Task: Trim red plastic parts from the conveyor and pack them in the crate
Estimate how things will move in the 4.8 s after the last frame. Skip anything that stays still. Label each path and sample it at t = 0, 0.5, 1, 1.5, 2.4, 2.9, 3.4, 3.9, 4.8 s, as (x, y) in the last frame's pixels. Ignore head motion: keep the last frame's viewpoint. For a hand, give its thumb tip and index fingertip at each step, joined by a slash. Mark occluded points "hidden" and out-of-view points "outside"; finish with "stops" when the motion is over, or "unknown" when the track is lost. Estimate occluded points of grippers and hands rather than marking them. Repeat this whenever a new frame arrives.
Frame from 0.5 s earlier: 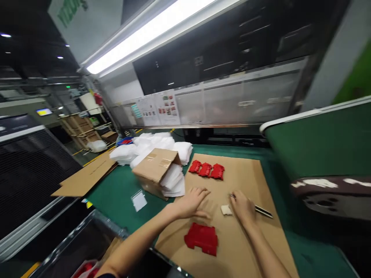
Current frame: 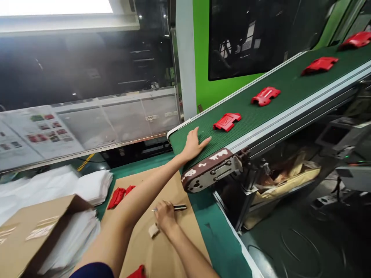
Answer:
red ribbed plastic housing: (227, 121) (217, 124) (131, 224) outside hidden outside outside hidden outside
cream utility knife: (173, 208) (173, 208) (173, 208) (167, 212) outside outside outside outside outside
left hand: (208, 138)/(198, 128) (220, 133)/(206, 120) (120, 244)/(144, 219) outside outside unknown

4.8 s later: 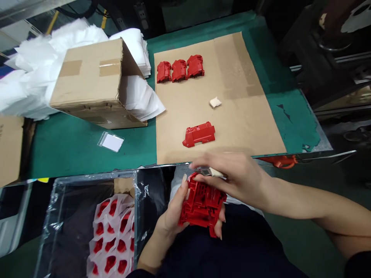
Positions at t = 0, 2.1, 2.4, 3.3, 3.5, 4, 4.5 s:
cream utility knife: (223, 175) (249, 182) (248, 179) (250, 177) (252, 177) (258, 175) (257, 172)
right hand: (198, 175)/(194, 170) (208, 183)/(214, 176) (208, 179)/(216, 173) (209, 180)/(217, 174) (210, 180)/(217, 174) (214, 180)/(223, 176) (213, 175)/(222, 172)

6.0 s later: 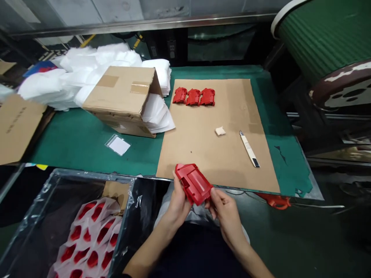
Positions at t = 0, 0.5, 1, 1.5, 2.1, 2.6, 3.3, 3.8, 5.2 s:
red plastic cover shell: (194, 183) (191, 188) (192, 200) (194, 189) (195, 182) (194, 160) stops
red ribbed plastic housing: (190, 191) (188, 195) (194, 204) (191, 187) (190, 179) (193, 163) (192, 163) (193, 162) (192, 156)
small beige pad: (220, 131) (220, 131) (220, 131) (220, 131) (220, 131) (220, 131) (209, 146) (208, 155) (208, 163)
left hand: (176, 170)/(198, 176) (170, 176)/(195, 176) (171, 183)/(200, 175) (195, 193)/(183, 162) (198, 191)/(185, 163) (186, 142)/(191, 149) stops
right hand: (212, 187)/(207, 204) (205, 200)/(206, 220) (218, 220)/(200, 219) (198, 212)/(201, 190) (196, 198)/(200, 179) (205, 154)/(202, 150) (207, 143)/(204, 143) (202, 154)/(205, 159) (204, 154)/(206, 164)

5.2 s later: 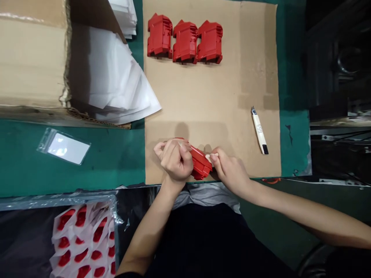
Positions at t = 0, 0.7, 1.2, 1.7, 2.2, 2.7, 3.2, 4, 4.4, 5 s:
red plastic cover shell: (198, 162) (199, 163) (199, 167) (198, 171) (196, 170) (195, 170) (198, 169) stops
red ribbed plastic housing: (197, 168) (198, 169) (198, 173) stops
small beige pad: (210, 158) (205, 152) (209, 162) (207, 162) (203, 161) (206, 165) (211, 160) (208, 155) (205, 161) (207, 152)
right hand: (209, 153)/(209, 160) (208, 156)/(207, 158) (206, 157)/(206, 161) (208, 162)/(209, 168) (205, 168)/(205, 167) (205, 172)/(208, 169) (207, 160)/(207, 162) (206, 157)/(206, 159) (205, 166)/(206, 166) (208, 157)/(206, 159)

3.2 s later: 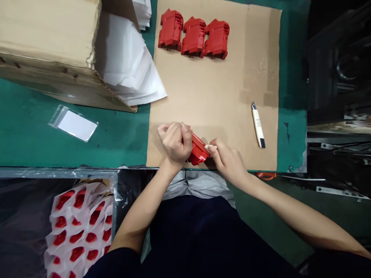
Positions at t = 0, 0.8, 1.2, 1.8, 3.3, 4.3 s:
red plastic cover shell: (197, 150) (198, 152) (197, 153) (197, 150) (190, 157) (192, 151)
red ribbed plastic housing: (196, 155) (196, 157) (195, 158) (196, 156) (187, 163) (190, 155)
small beige pad: (209, 148) (207, 144) (204, 147) (207, 141) (202, 157) (194, 177)
left hand: (182, 128)/(191, 139) (183, 128)/(190, 140) (184, 128)/(190, 140) (184, 128)/(191, 139) (179, 144)/(190, 138) (187, 161)/(192, 140)
right hand: (206, 145)/(206, 150) (206, 144)/(205, 147) (204, 149)/(204, 152) (207, 144)/(205, 148) (210, 156)/(199, 154) (198, 178)/(190, 171)

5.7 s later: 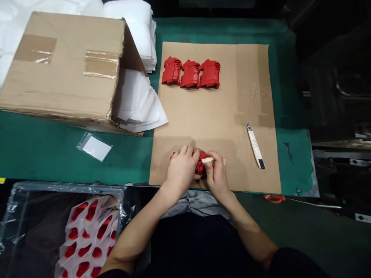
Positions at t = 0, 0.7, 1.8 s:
small beige pad: (208, 160) (210, 162) (211, 167)

